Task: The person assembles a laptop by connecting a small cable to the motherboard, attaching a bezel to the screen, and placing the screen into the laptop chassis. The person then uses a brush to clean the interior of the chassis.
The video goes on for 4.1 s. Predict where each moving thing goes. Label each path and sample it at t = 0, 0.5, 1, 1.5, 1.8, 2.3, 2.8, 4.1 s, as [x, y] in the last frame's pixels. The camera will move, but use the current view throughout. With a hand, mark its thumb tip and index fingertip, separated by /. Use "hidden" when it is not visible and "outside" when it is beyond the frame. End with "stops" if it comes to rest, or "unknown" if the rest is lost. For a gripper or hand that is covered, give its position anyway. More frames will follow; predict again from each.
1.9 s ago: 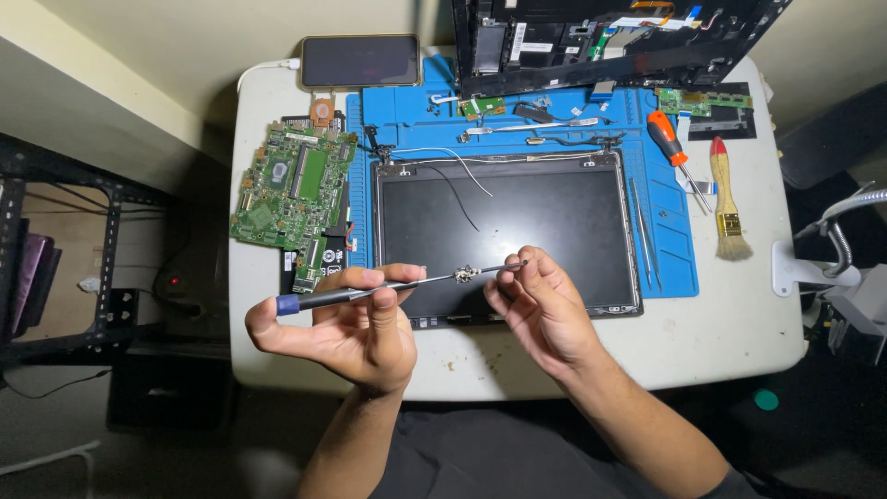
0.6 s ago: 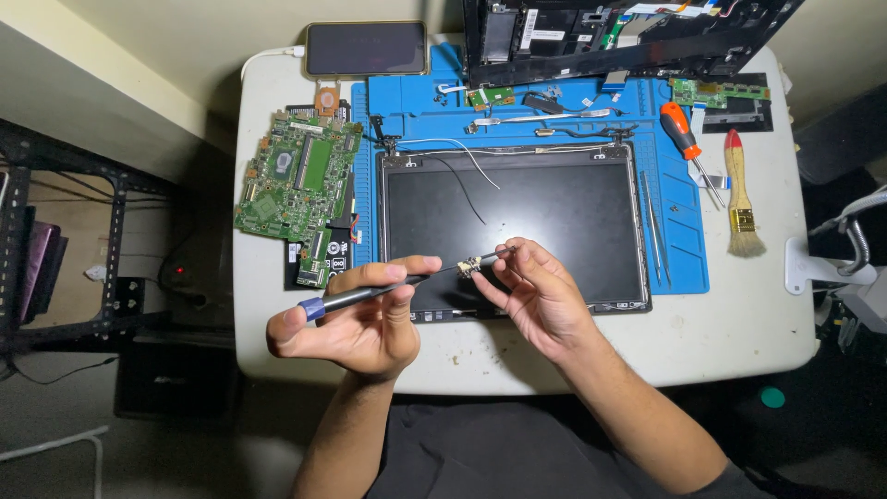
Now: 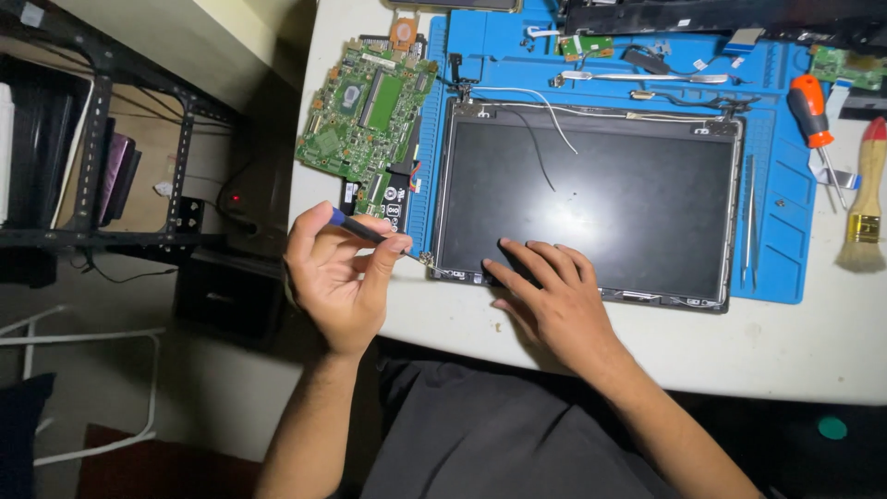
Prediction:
precision screwdriver with blue cap: [383, 238] [392, 240] [392, 240] [418, 261] [477, 278] [470, 275] [466, 273] hidden
left hand: [394, 241]/[318, 204] [407, 239]/[338, 206] [412, 243]/[346, 211] [439, 268]/[414, 245] [456, 281]/[471, 283] [479, 284]/[464, 264] [479, 275]/[465, 256] [481, 277]/[495, 274]
right hand: [495, 296]/[490, 267] [500, 284]/[488, 264] [500, 284]/[487, 264] [500, 286]/[488, 264] [480, 291]/[466, 251] [440, 280]/[466, 271] [439, 278]/[470, 262] [458, 282]/[457, 256]

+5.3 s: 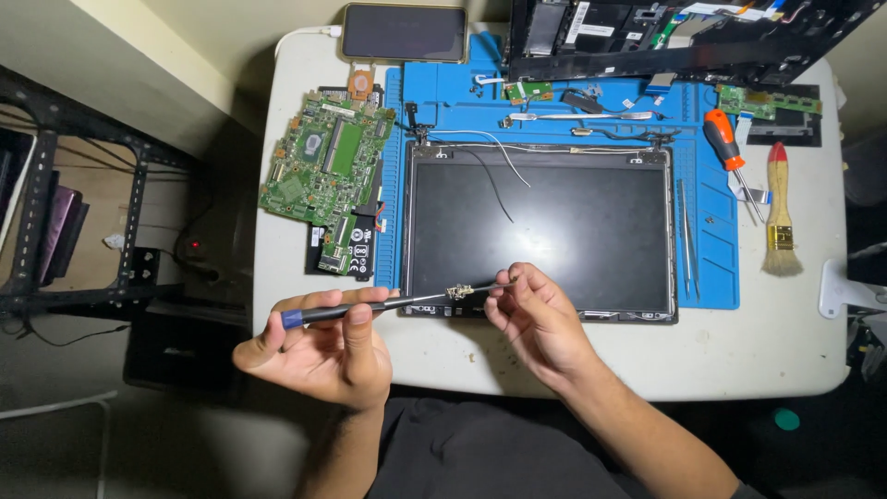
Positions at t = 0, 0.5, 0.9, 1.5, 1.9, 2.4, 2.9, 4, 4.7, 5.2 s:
precision screwdriver with blue cap: [391, 302] [397, 300] [399, 311] [416, 307] [424, 307] [446, 285] [567, 259] [760, 278] [765, 286] [810, 357]
left hand: [351, 307]/[265, 321] [359, 306]/[275, 325] [373, 320]/[296, 346] [402, 319]/[327, 350] [409, 318]/[336, 343] [421, 285]/[346, 301] [556, 250]/[509, 216] [775, 283]/[795, 249] [770, 293]/[796, 266] [801, 349]/[835, 353]
right hand: [519, 274]/[510, 276] [516, 274]/[507, 276] [510, 276]/[505, 276] [509, 271]/[503, 273] [520, 272]/[505, 266] [575, 299]/[585, 303] [641, 308]/[650, 292] [681, 301]/[682, 289] [678, 309]/[682, 299] [703, 319]/[716, 322]

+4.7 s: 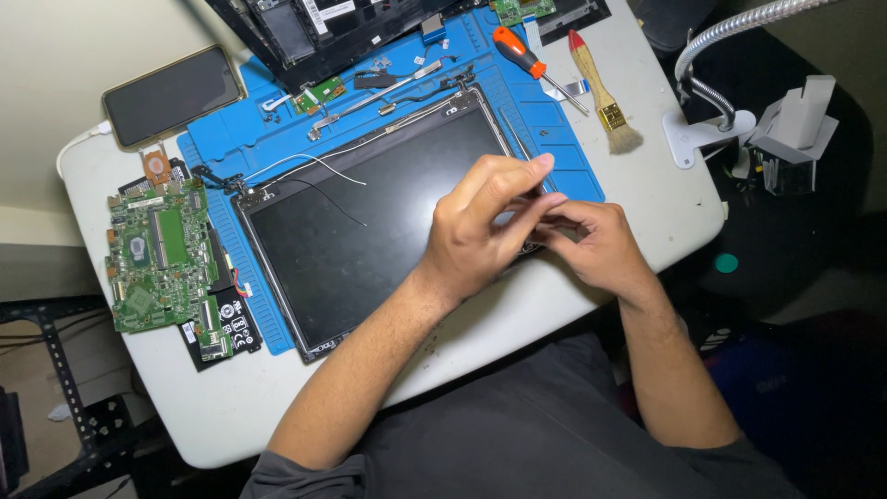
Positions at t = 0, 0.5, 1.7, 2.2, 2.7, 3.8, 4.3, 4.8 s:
precision screwdriver with blue cap: [542, 190] [589, 241] [594, 236] [594, 235] [594, 242] [379, 372] [539, 230] [581, 186]
left hand: [554, 193]/[549, 162] [582, 236]/[602, 229] [583, 236]/[598, 232] [578, 235]/[594, 229] [571, 236]/[583, 246] [386, 389]/[338, 406] [372, 357]/[336, 330] [380, 350]/[355, 328]
right hand: [532, 232]/[529, 221] [547, 233]/[556, 231] [533, 228]/[554, 240] [545, 231]/[569, 231] [552, 222]/[553, 238] [440, 350]/[412, 340] [549, 252]/[546, 240] [591, 216]/[592, 191]

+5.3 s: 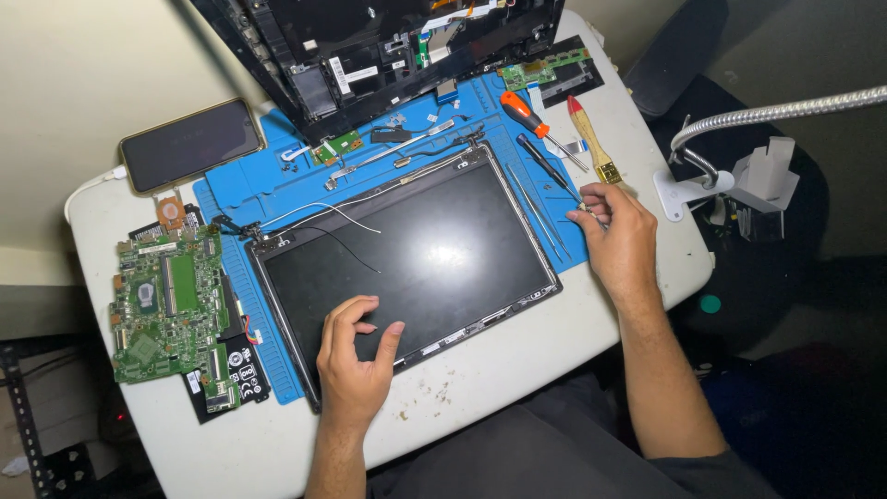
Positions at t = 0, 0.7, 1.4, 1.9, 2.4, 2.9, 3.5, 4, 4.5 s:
precision screwdriver with blue cap: [568, 190] [548, 176] stops
black Acer screen bezel: [388, 44] [388, 44] [385, 11] [327, 17] [220, 30] [351, 264] [399, 310] [417, 339] [409, 335]
white antenna wire: [323, 205] [323, 205] [323, 205] [323, 205] [323, 205] [323, 205] [323, 205] [323, 205] [297, 196]
left hand: [397, 324]/[376, 304] [398, 323]/[378, 303] [389, 320]/[376, 309] [388, 325]/[379, 315] [315, 319]/[328, 312] [183, 377]/[199, 324] [273, 385]/[285, 360] [289, 399]/[297, 369] [282, 398]/[261, 366]
right hand: [568, 214]/[582, 191] [579, 213]/[591, 186] outside unknown

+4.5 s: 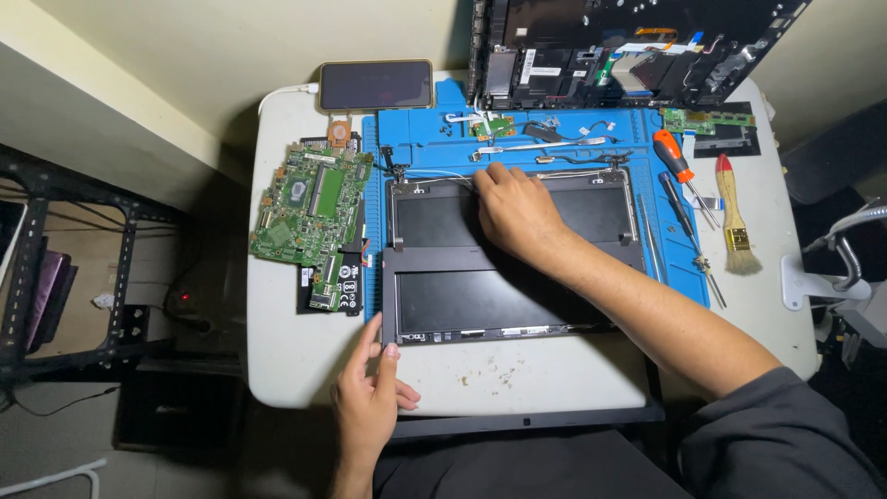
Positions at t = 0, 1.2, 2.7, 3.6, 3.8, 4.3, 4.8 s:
black Acer screen bezel: [518, 338] [503, 302] [515, 253] [514, 246] [511, 245] [514, 246] [514, 256]
white antenna wire: [455, 175] [443, 157] [432, 141] [418, 155] [412, 157] [442, 143] [442, 143]
black antenna wire: [455, 194] hidden hidden [431, 172] [428, 168] [478, 191] [478, 191]
left hand: [390, 348]/[376, 313] [399, 326]/[385, 303] [388, 260]/[381, 240] [400, 259]/[387, 241] [401, 256]/[386, 241] [404, 256]/[393, 240] [412, 245]/[407, 228]
right hand: [492, 202]/[489, 192] [474, 202]/[468, 167] [485, 119]/[474, 120] [427, 169]/[435, 154] [428, 171]/[426, 160] [512, 180]/[517, 160] [618, 202]/[618, 176]

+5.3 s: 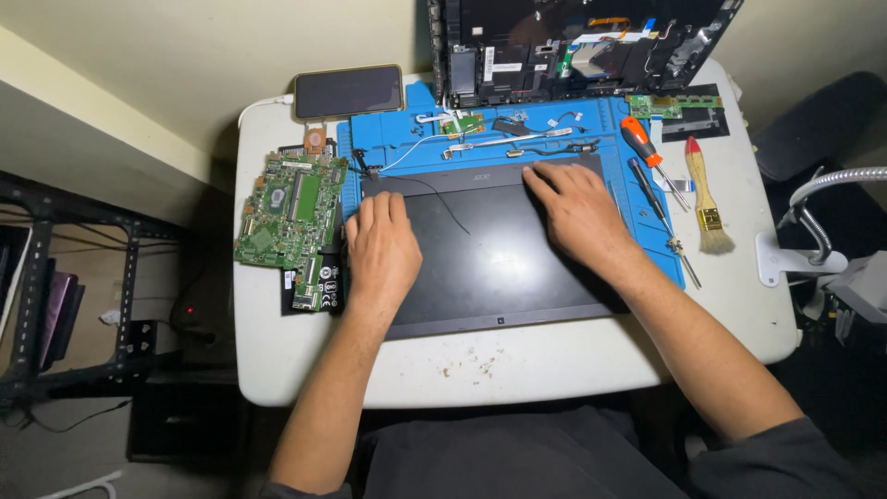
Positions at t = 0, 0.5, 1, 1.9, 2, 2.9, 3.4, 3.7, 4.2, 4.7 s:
left hand: [403, 224]/[396, 201] [415, 211]/[408, 180] [439, 215]/[440, 174] [439, 207]/[430, 177] [465, 208]/[459, 176] [487, 202]/[491, 168] [427, 199]/[421, 186] [375, 201]/[364, 190] [369, 195]/[361, 189] [384, 194]/[366, 179]
right hand: [553, 198]/[530, 171] [505, 201]/[482, 169] [497, 206]/[471, 178] [519, 204]/[522, 168] [501, 209]/[499, 174] [514, 206]/[520, 169] [522, 186]/[521, 168] [547, 191]/[569, 163] [551, 196]/[575, 161] [554, 190]/[572, 155]

